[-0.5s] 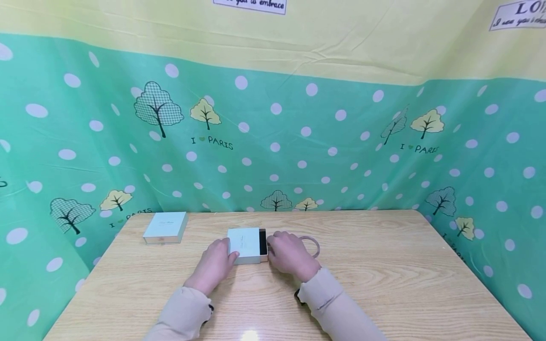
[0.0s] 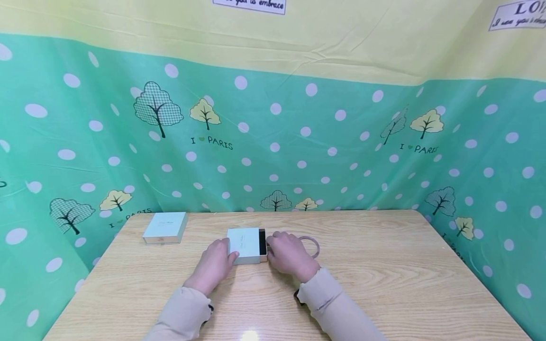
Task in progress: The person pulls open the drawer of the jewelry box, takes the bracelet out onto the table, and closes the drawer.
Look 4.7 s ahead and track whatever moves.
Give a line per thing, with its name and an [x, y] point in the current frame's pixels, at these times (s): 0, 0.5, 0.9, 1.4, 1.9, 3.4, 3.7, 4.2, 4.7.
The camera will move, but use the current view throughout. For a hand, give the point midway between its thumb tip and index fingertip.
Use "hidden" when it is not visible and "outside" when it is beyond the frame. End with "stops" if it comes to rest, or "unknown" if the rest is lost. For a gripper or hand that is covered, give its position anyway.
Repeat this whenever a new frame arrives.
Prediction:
right hand: [268, 254] [267, 253] [267, 253] [267, 253] [265, 253] [262, 256] [261, 257] stops

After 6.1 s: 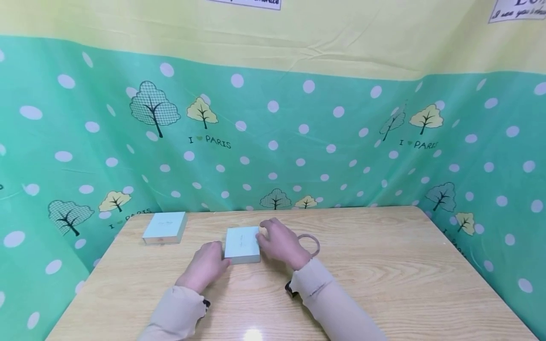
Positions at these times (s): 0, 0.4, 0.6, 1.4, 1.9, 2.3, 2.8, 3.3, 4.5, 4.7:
left hand: [222, 262] [223, 263] [223, 261] [224, 257] [223, 258] [224, 257] [227, 255] [228, 252] stops
right hand: [255, 231] [250, 227] [249, 232] [250, 235] [250, 237] [250, 239] [250, 240] [251, 242] stops

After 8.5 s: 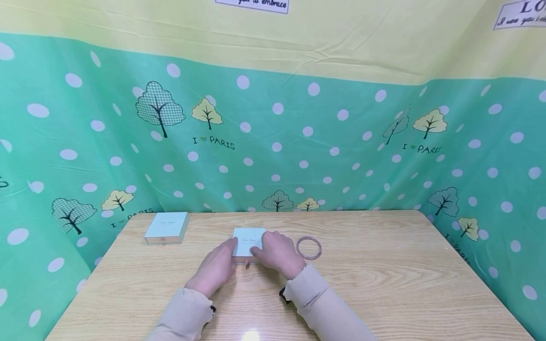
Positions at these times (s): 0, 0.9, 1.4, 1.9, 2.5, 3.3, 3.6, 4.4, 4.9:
left hand: [229, 251] [229, 251] [229, 250] [232, 249] [227, 250] [199, 250] [187, 250] [172, 243] [164, 234]
right hand: [255, 255] [254, 255] [255, 254] [255, 253] [254, 239] [232, 242] [223, 242] [198, 250] [187, 250]

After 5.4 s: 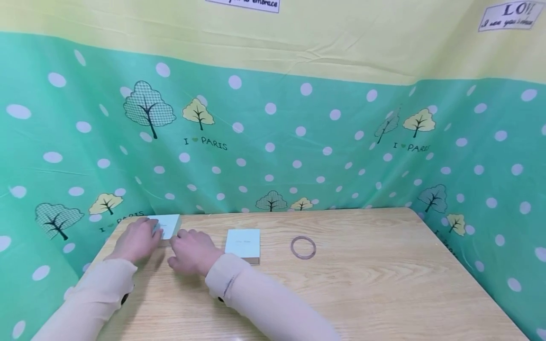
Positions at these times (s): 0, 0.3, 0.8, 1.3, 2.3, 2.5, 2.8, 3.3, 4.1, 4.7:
light blue jewelry box: [160, 230] [160, 230] [160, 230] [160, 230] [161, 231] [162, 232] [162, 233] [163, 236] [165, 239] [167, 241]
right hand: [167, 255] [165, 255] [158, 254] [157, 255] [158, 260] [158, 262] [159, 263] [161, 264] [164, 266] [166, 269]

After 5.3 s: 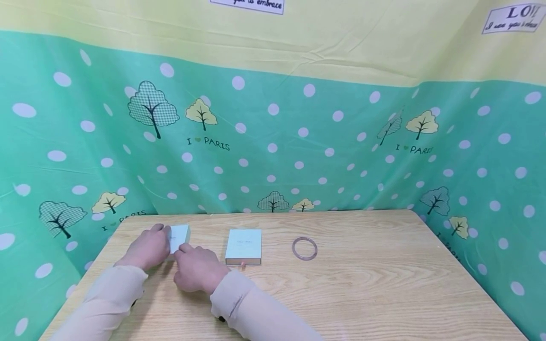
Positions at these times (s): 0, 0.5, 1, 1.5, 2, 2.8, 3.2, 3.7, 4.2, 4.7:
light blue jewelry box: [170, 242] [171, 243] [171, 244] [172, 245] [173, 247] [174, 248] [175, 250] [176, 252] stops
left hand: [160, 235] [161, 236] [161, 238] [162, 239] [163, 241] [166, 241] [166, 243] [167, 245] stops
right hand: [170, 269] [170, 270] [171, 272] [173, 274] [174, 276] [176, 276] [177, 277] [178, 278] [181, 278] [183, 278]

